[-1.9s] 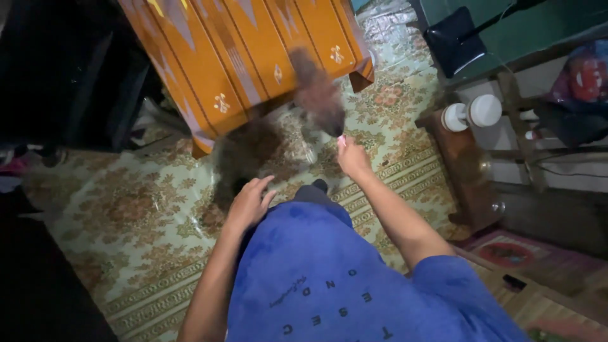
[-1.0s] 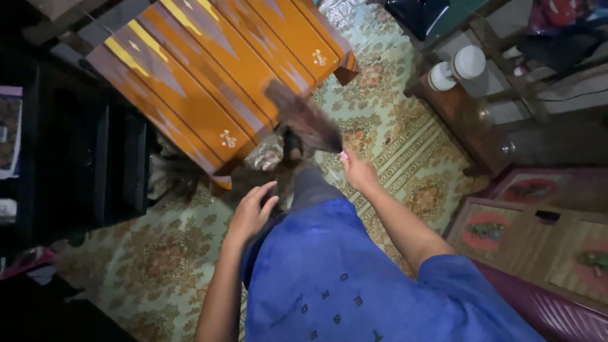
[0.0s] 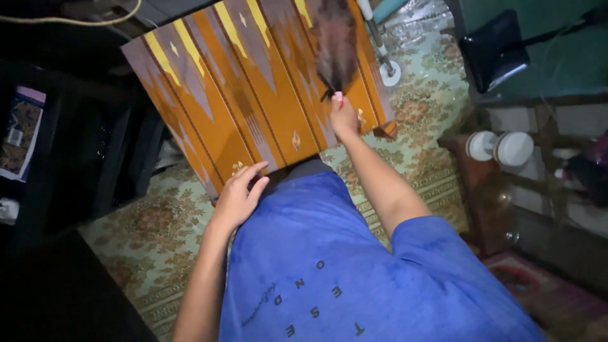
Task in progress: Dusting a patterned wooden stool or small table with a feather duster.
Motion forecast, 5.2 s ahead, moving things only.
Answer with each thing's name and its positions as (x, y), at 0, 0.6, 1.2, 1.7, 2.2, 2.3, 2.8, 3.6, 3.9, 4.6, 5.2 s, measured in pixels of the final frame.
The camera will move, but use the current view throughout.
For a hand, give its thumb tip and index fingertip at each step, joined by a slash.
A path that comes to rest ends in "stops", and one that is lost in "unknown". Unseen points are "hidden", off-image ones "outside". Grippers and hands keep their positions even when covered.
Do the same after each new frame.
brown feather duster with pink handle: (336, 49) (246, 66) (224, 70) (249, 156) (258, 173) (251, 168) (215, 179) (249, 135) (209, 105) (173, 106) (228, 142)
left hand: (265, 179)/(264, 163) (247, 167)/(243, 153) (187, 212)/(187, 198) (236, 255)/(236, 241) (268, 239)/(265, 232) (269, 224)/(268, 220) (251, 222)/(237, 216) (246, 192)/(230, 179) (221, 163)/(204, 153) (207, 160)/(190, 154) (243, 194)/(229, 183)
right hand: (336, 95)/(339, 101) (279, 101)/(286, 101) (235, 110)/(243, 118) (282, 196)/(290, 192) (273, 216)/(275, 221) (274, 218)/(267, 220) (345, 189)/(340, 187) (347, 190)/(344, 184) (340, 178)/(339, 172) (332, 172)/(331, 166) (344, 192)/(343, 185)

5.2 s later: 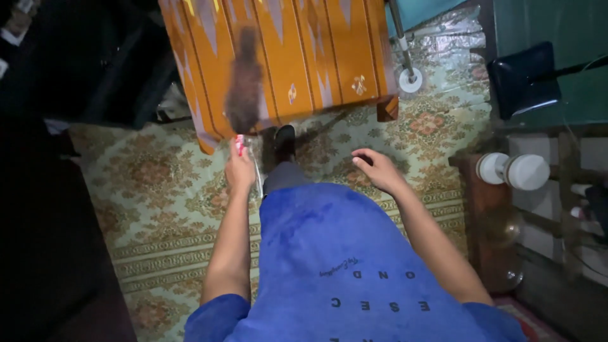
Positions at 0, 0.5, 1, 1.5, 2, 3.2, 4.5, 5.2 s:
brown feather duster with pink handle: (244, 92) (236, 137) (236, 121) (256, 83) (199, 44) (253, 113) (244, 110) (256, 57)
left hand: (249, 149)/(237, 136) (252, 193)/(239, 183) (246, 176)/(233, 166) (247, 138)/(235, 124) (230, 95)/(215, 88) (255, 169)/(243, 160) (252, 168)/(243, 157) (239, 114)/(228, 98)
right hand: (355, 161)/(355, 156) (353, 178)/(352, 167) (349, 168)/(350, 156) (352, 170)/(351, 160) (349, 159)/(350, 146) (347, 188)/(346, 177) (350, 190)/(350, 177) (346, 172)/(347, 159)

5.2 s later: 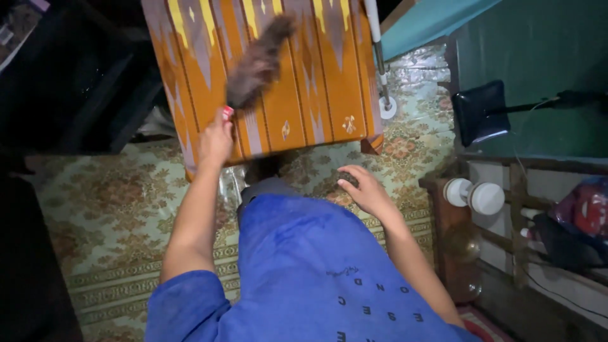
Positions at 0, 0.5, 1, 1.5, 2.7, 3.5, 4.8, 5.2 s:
brown feather duster with pink handle: (254, 72) (239, 81) (202, 129) (247, 142) (352, 161) (329, 121) (301, 32) (291, 97)
left hand: (233, 125)/(224, 109) (229, 138)/(222, 125) (225, 178)/(215, 174) (254, 192)/(247, 186) (236, 214)/(241, 198) (226, 197)/(232, 181) (251, 110)/(252, 97) (243, 152)/(246, 137)
right hand: (340, 182)/(340, 170) (346, 187)/(347, 175) (343, 198)/(341, 188) (325, 208)/(323, 204) (336, 200)/(341, 202) (321, 165)/(324, 168) (332, 69)/(338, 78) (322, 132)/(331, 133)

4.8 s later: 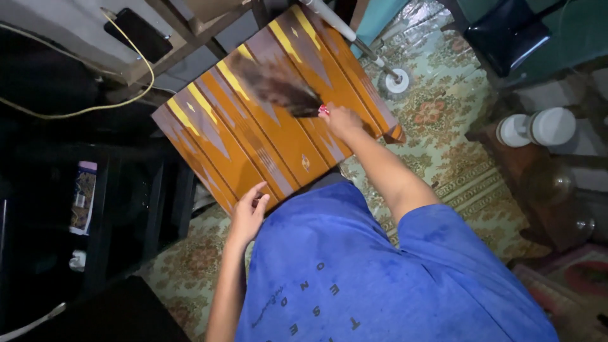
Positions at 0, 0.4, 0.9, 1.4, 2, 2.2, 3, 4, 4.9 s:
brown feather duster with pink handle: (282, 92) (299, 149) (328, 207) (346, 191) (339, 144) (295, 148) (278, 126) (339, 193) (334, 204)
left hand: (267, 196)/(264, 182) (276, 232)/(274, 216) (290, 280)/(289, 261) (288, 292)/(288, 272) (276, 260)/(275, 243) (274, 241)/(272, 224) (265, 215)/(260, 199) (292, 278)/(293, 261) (362, 250)/(364, 251)
right hand: (322, 109)/(333, 109) (340, 165)/(349, 160) (361, 238)/(366, 232) (366, 233)/(374, 230) (347, 187)/(353, 186) (331, 169)/(342, 165) (316, 144)/(327, 140) (359, 231)/(364, 232) (352, 242)/(348, 249)

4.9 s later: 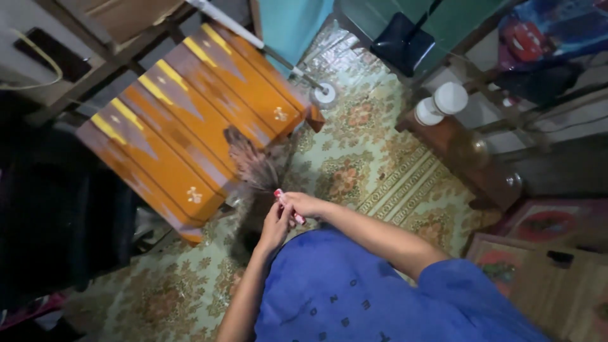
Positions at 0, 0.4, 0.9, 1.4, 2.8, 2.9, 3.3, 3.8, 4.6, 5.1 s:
brown feather duster with pink handle: (257, 165) (233, 166) (216, 193) (171, 171) (166, 165) (138, 189) (176, 218) (207, 207) (175, 184) (128, 171)
left hand: (291, 205)/(295, 209) (257, 205)/(252, 207) (234, 237)/(224, 234) (205, 205)/(193, 202) (186, 211)/(169, 208) (182, 216)/(169, 219) (216, 247)/(204, 245) (229, 252)/(215, 247) (202, 226)/(193, 222) (171, 203)/(156, 203)
right hand: (280, 200)/(279, 210) (297, 201)/(293, 200) (299, 176)/(294, 177) (282, 154)/(280, 149) (261, 166)/(260, 156) (265, 169)/(262, 158) (284, 192)/(281, 182) (292, 195)/(291, 188) (286, 182)/(285, 173) (257, 165)/(255, 155)

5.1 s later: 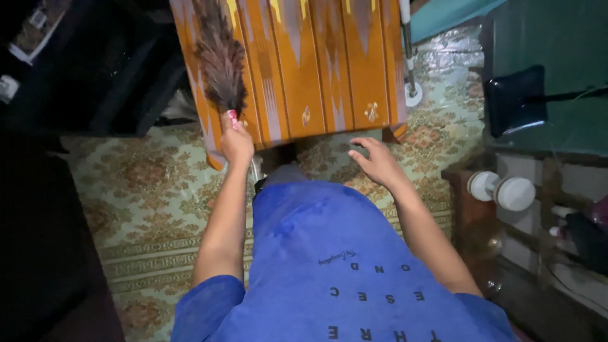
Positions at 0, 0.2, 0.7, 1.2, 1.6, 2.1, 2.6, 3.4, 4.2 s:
brown feather duster with pink handle: (222, 65) (274, 65) (262, 72) (244, 101) (228, 147) (264, 143) (233, 113) (239, 55) (250, 85)
left hand: (239, 122)/(226, 111) (256, 122)/(247, 105) (246, 125)/(238, 114) (253, 157)/(241, 145) (248, 198)/(238, 187) (258, 199)/(248, 186) (252, 164)/(238, 155) (253, 105)/(236, 93) (240, 138)/(225, 119)
right hand: (351, 153)/(353, 140) (347, 152)/(350, 141) (350, 160)/(353, 147) (357, 175)/(357, 163) (358, 203)/(357, 192) (360, 202)/(360, 192) (365, 183)/(366, 172) (357, 153)/(358, 142) (346, 165)/(348, 153)

